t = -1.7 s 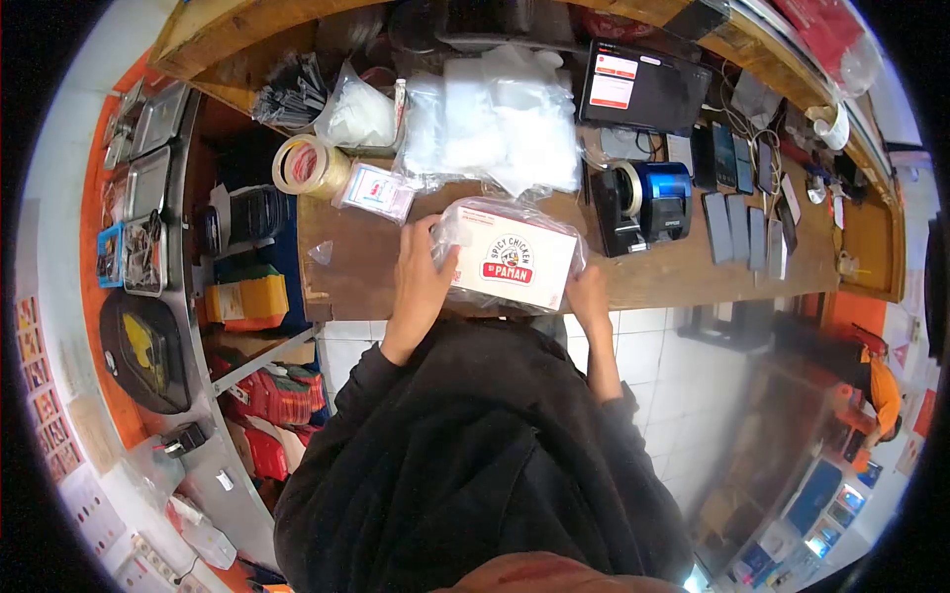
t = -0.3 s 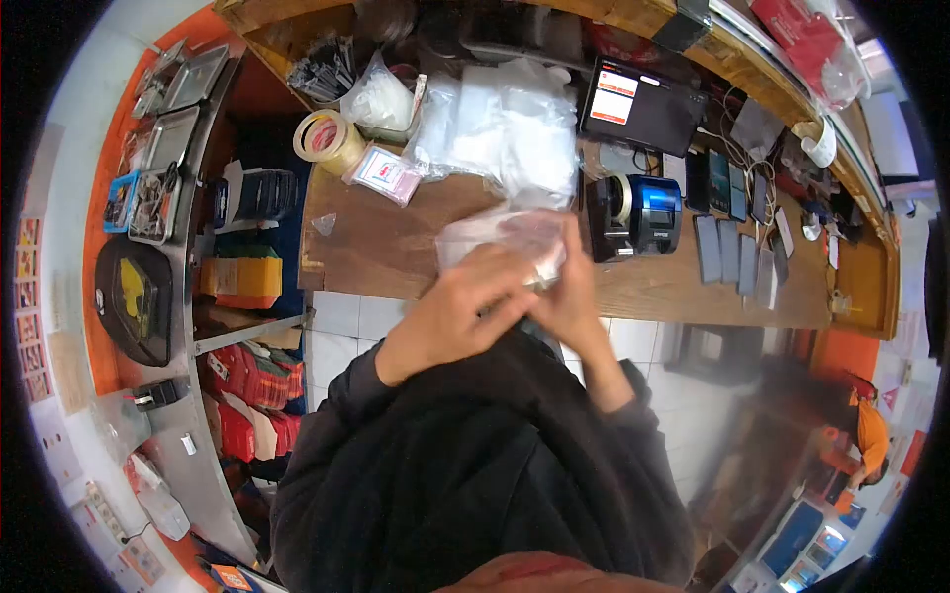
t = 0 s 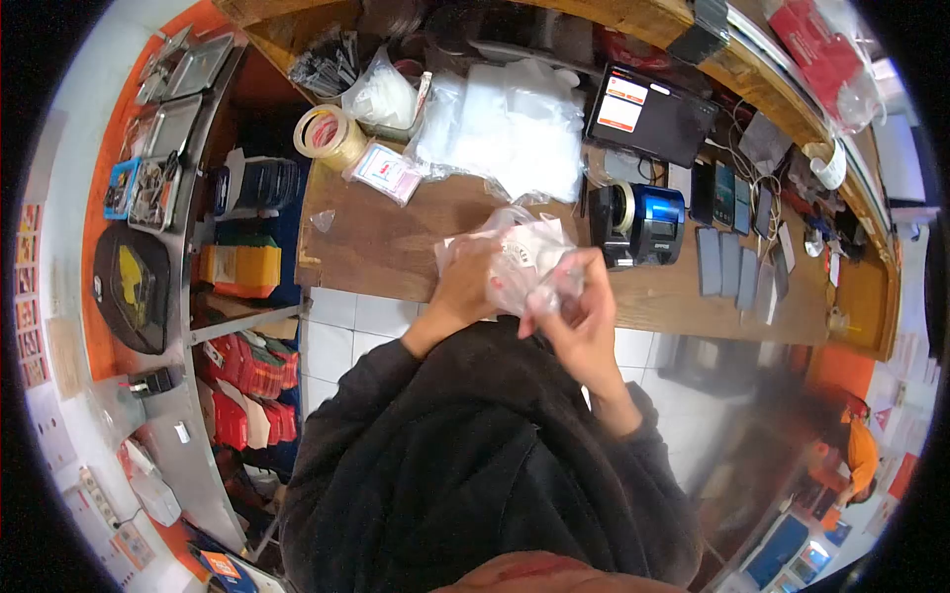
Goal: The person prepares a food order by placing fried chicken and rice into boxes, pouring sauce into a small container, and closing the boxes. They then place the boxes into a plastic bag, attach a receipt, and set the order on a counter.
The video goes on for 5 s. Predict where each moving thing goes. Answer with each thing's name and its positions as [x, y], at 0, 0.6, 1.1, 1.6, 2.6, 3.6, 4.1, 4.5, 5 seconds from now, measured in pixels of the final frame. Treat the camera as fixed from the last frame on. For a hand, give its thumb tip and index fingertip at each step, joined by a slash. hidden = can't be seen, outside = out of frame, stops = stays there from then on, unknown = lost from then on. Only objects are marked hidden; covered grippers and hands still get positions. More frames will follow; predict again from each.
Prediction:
white and red food boxes in clear plastic bag: [508, 264] [508, 271] [506, 258] [468, 238] [458, 237] [473, 243] [465, 241] [468, 238] [459, 242]
left hand: [508, 286]/[503, 240] [507, 275]/[518, 255] [538, 272]/[552, 245] [476, 241]/[491, 222] [465, 214]/[479, 197] [491, 247]/[491, 245] [431, 225]/[453, 227] [454, 241]/[446, 230] [458, 247]/[440, 230]
right hand: [542, 297]/[564, 273] [547, 287]/[540, 270] [507, 286]/[490, 250] [418, 143]/[416, 137] [480, 209]/[476, 200] [446, 266]/[436, 259] [465, 254]/[462, 253] [472, 265]/[465, 272] [484, 240]/[490, 242]

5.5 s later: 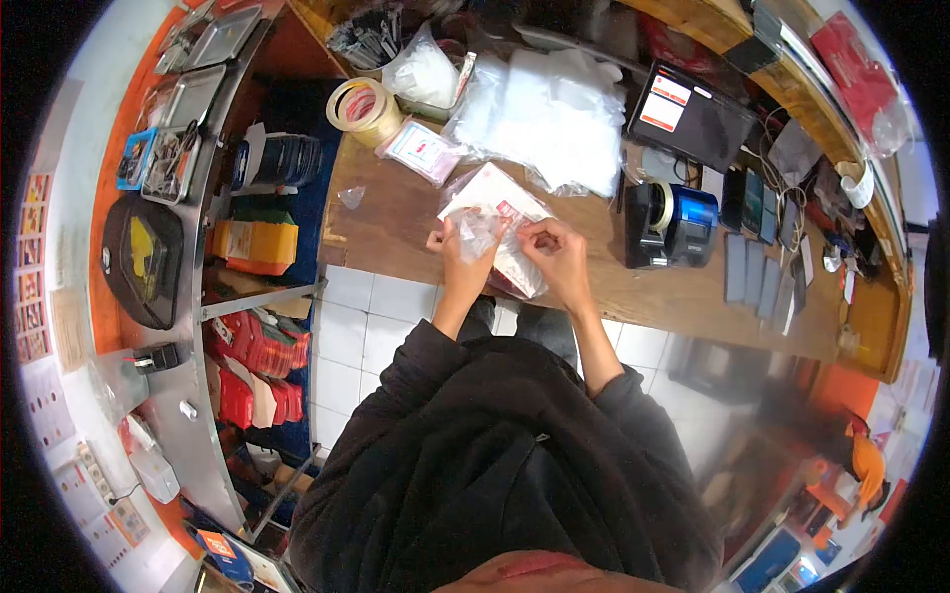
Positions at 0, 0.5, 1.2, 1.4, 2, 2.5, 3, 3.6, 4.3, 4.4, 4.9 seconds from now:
white and red food boxes in clear plastic bag: [496, 227] [495, 227] [498, 234] [505, 241] [498, 238] [498, 238] [498, 238] [498, 238] [495, 234] [498, 235] [511, 194]
white printed paper receipt: [859, 184] [859, 184] [859, 184] [859, 184] [680, 212] [624, 294] [615, 295] [585, 289] [540, 265] [535, 268] [561, 274]
left hand: [500, 228]/[475, 210] [511, 231]/[490, 211] [525, 257]/[519, 232] [537, 259]/[523, 218] [735, 241]/[728, 223] [649, 282]/[648, 282] [648, 286]/[645, 284] [591, 287]/[586, 287] [524, 279]/[504, 275] [504, 286]/[493, 276] [499, 255]/[483, 219]
right hand: [523, 238]/[524, 231] [522, 225]/[522, 216] [600, 176]/[596, 174] [811, 175]/[815, 184] [726, 251]/[737, 230] [673, 254]/[671, 257] [642, 312]/[634, 318] [642, 291]/[631, 252] [559, 246]/[543, 214] [566, 233]/[549, 214] [642, 236]/[623, 190]

